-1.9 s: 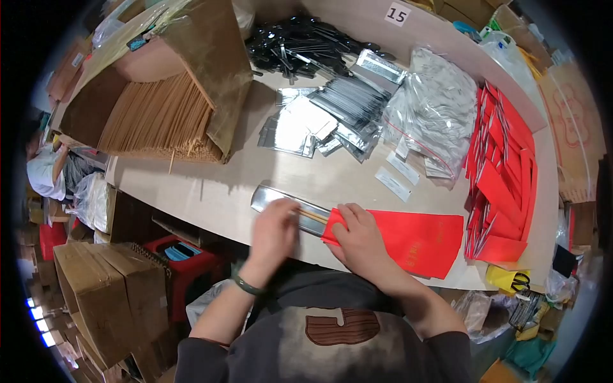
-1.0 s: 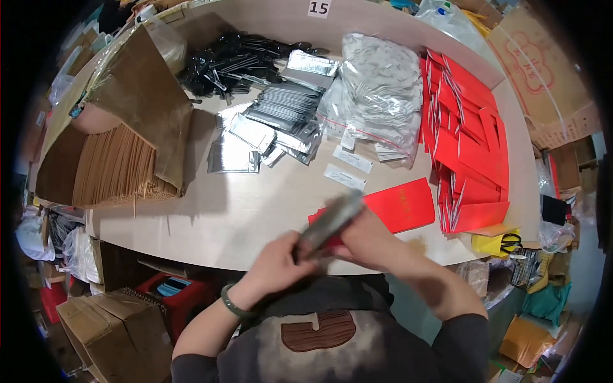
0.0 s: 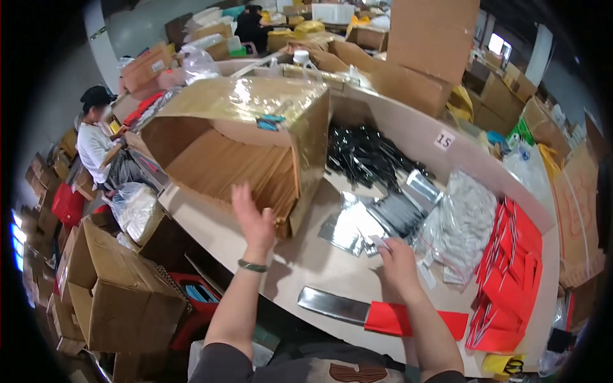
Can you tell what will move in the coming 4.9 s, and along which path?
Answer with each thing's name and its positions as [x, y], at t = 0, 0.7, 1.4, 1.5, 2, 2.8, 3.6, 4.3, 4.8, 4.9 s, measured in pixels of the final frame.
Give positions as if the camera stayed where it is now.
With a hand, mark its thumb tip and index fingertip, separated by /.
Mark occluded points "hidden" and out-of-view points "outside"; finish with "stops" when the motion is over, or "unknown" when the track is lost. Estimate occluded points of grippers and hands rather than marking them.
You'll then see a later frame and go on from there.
long metal scoop: [337, 306] [337, 306] [337, 306] [345, 280] [319, 260] [371, 301] [356, 294] [344, 313] [329, 308] [329, 308]
red paper sleeve: [407, 321] [410, 316] [415, 315] [424, 309] [529, 237] [530, 240] hidden hidden hidden hidden
red paper sleeve: hidden hidden hidden hidden [429, 309] [429, 309] [426, 320] [423, 320] [413, 319] [413, 319]
left hand: [269, 205]/[245, 184] [236, 188]/[241, 187] [355, 316]/[357, 295] [347, 312]/[348, 288] [301, 273]/[297, 262] [353, 323]/[352, 312] [341, 314]/[342, 293] [336, 328]/[351, 298] [375, 234]/[405, 204] [383, 230]/[404, 206]
right hand: [378, 254]/[381, 250] [342, 311]/[349, 296] [355, 320]/[360, 306] [352, 317]/[354, 303] [525, 251]/[528, 255] [464, 301]/[475, 285] [380, 314]/[391, 317] [364, 315]/[369, 316] [416, 287]/[421, 283] [417, 289]/[420, 284]

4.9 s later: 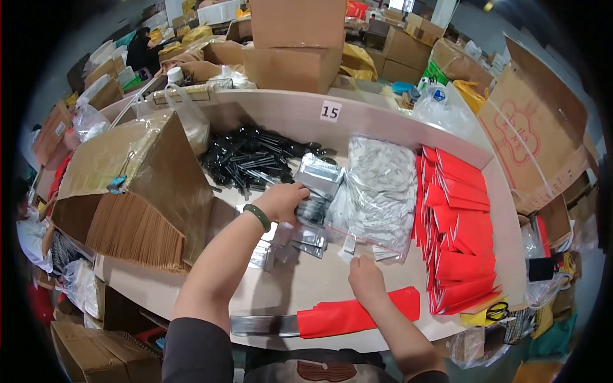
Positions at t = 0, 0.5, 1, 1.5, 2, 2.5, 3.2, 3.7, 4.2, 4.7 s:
long metal scoop: [268, 326] [268, 326] [268, 326] [268, 326] [268, 326] [268, 326] [333, 321] [293, 318] [282, 326] [268, 317]
red paper sleeve: [351, 317] [351, 317] [351, 317] [351, 317] [354, 311] [352, 316] [465, 264] [465, 264] [465, 264] hidden
red paper sleeve: hidden hidden hidden hidden hidden hidden [386, 304] [374, 306] [356, 308] [353, 310]
pair of wooden chopsticks: hidden hidden hidden hidden [223, 328] [287, 302] hidden hidden hidden hidden
bunch of silver foil packets: [310, 209] [301, 235] [287, 233] stops
small white paper packet: [347, 257] [356, 259] [302, 281] [302, 283] hidden hidden hidden hidden hidden hidden
left hand: [293, 228]/[308, 195] [292, 253]/[295, 222] [284, 252]/[288, 226] [154, 239]/[156, 236] [207, 321]/[210, 323] [286, 317]/[281, 299] [311, 349]/[311, 329] [272, 339]/[271, 309] [273, 341]/[275, 311] [191, 287]/[188, 272]
right hand: [355, 272]/[356, 267] [366, 268]/[364, 262] [315, 283]/[316, 279] [314, 282]/[311, 276] [301, 331]/[302, 319] [303, 325]/[304, 311] [357, 321]/[355, 304] [321, 315]/[329, 314] [300, 316]/[306, 315] [367, 264]/[366, 259]

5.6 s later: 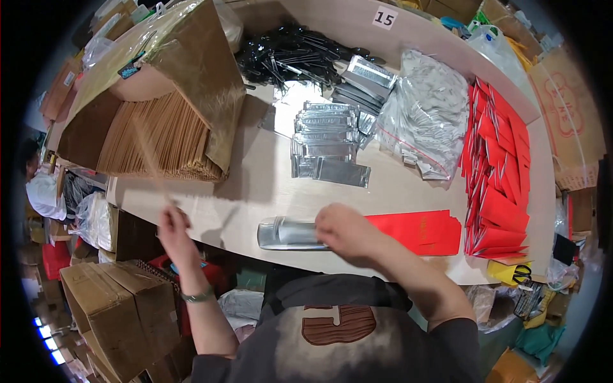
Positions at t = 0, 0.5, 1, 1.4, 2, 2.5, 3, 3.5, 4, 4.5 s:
long metal scoop: [295, 236] [295, 236] [295, 236] [315, 196] [332, 231] [321, 241] [301, 239] stops
red paper sleeve: [399, 231] [403, 234] [404, 241] [519, 176] hidden hidden hidden hidden hidden hidden
red paper sleeve: hidden hidden hidden [408, 238] [414, 237] [396, 240] [396, 240] [396, 240] [395, 237] [395, 233]
pair of wooden chopsticks: [150, 161] [279, 236] hidden hidden hidden hidden hidden hidden hidden hidden
pair of wooden chopsticks: hidden hidden hidden hidden hidden hidden hidden hidden [181, 156] [291, 236]
silver foil packet: [342, 172] [342, 172] [342, 172] [342, 172] [342, 172] [342, 172] [342, 172] [342, 172] [341, 175] [302, 243]
left hand: [176, 208]/[180, 203] [241, 236]/[239, 237] [327, 248]/[326, 215] [301, 239]/[290, 223] [309, 253]/[306, 222] [312, 248]/[319, 214] [182, 185]/[178, 174] [171, 145]/[173, 139] [186, 203]/[187, 198] [254, 245]/[254, 242]
right hand: [320, 235]/[325, 231] [339, 248]/[348, 232] [335, 246]/[333, 219] [459, 190]/[467, 173] [359, 233]/[368, 238] [404, 162]/[406, 157] [413, 184]/[419, 178] [387, 205]/[392, 199] [353, 177]/[357, 168] [339, 259]/[339, 240]

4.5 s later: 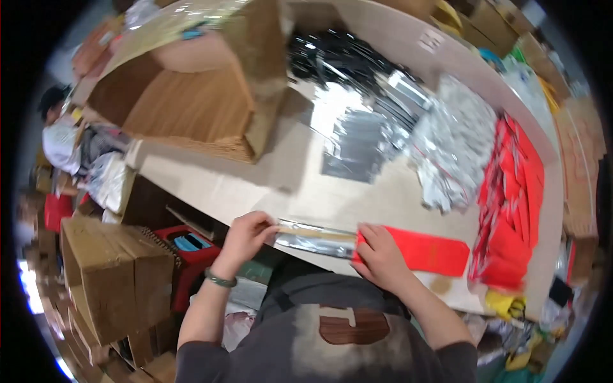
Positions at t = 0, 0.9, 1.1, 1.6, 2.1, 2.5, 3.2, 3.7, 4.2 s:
long metal scoop: [316, 240] [354, 217] [407, 280] [339, 250] [331, 241] [331, 241] [331, 241] [331, 241] [367, 230]
red paper sleeve: [414, 251] [532, 220] hidden hidden hidden hidden hidden hidden hidden
red paper sleeve: hidden [462, 256] [462, 256] [445, 255] [423, 259] [423, 259] [425, 257] [415, 262] [503, 277]
silver foil packet: hidden hidden hidden [356, 175] [356, 175] [354, 169] [333, 242] hidden hidden
small white paper packet: hidden hidden hidden hidden [431, 186] [351, 190] hidden hidden hidden
left hand: [277, 234]/[277, 231] [337, 253]/[333, 234] [374, 293]/[382, 272] [318, 261]/[332, 229] [232, 131]/[228, 115] [228, 120]/[228, 122] [265, 232]/[267, 230] [350, 257]/[356, 229] [351, 262]/[347, 243]
right hand: [354, 265]/[360, 247] [475, 237]/[484, 217] [384, 277]/[389, 249] [375, 247]/[380, 251] [430, 199]/[438, 193] [365, 188]/[365, 184] [364, 268]/[373, 252] [355, 259]/[364, 238] [451, 252]/[461, 230]

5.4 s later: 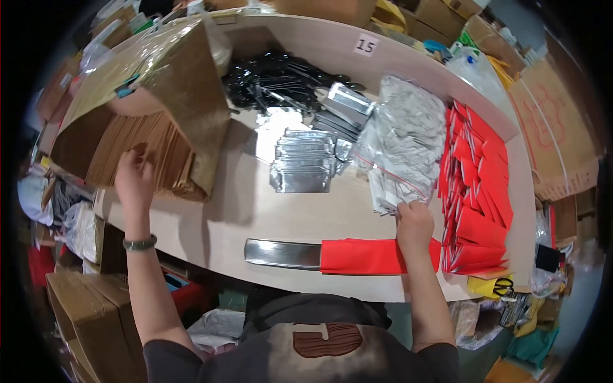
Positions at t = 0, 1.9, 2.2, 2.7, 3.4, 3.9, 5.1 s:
long metal scoop: [285, 255] [304, 240] [344, 264] [321, 240] [303, 259] [272, 251] [272, 251]
red paper sleeve: [375, 257] [448, 228] hidden hidden hidden hidden hidden
red paper sleeve: hidden [377, 276] [377, 276] [390, 252] [372, 258] [372, 258] [366, 264]
left hand: [149, 162]/[146, 152] [275, 257]/[271, 245] [321, 293]/[317, 271] [303, 271]/[295, 253] [269, 254]/[273, 223] [171, 164]/[171, 164] [273, 251]/[273, 242]
right hand: [395, 213]/[399, 202] [345, 253]/[346, 241] [355, 288]/[361, 256] [342, 267]/[354, 260] [374, 203]/[382, 194] [354, 201]/[354, 197] [311, 277]/[319, 260]

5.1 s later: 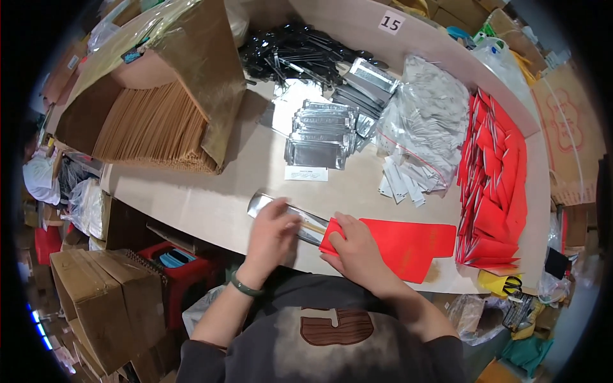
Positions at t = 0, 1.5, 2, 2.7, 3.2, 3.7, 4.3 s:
long metal scoop: [292, 218] [360, 236] [330, 230] [322, 231] [294, 232] stops
red paper sleeve: [385, 247] [499, 222] [499, 222] [499, 222] hidden hidden hidden
silver foil packet: hidden hidden [320, 154] [320, 154] [320, 154] [316, 152] [300, 233]
left hand: [289, 226]/[290, 217] [344, 278]/[345, 251] [310, 250]/[308, 217] [307, 251]/[309, 214] [271, 205]/[268, 176] [184, 135]/[185, 127] [231, 228]/[233, 227]
right hand: [327, 256]/[337, 239] [405, 253]/[409, 232] [358, 238]/[370, 240] [357, 236]/[364, 233] [315, 192]/[321, 190] [328, 173]/[329, 166] [327, 253]/[332, 238]

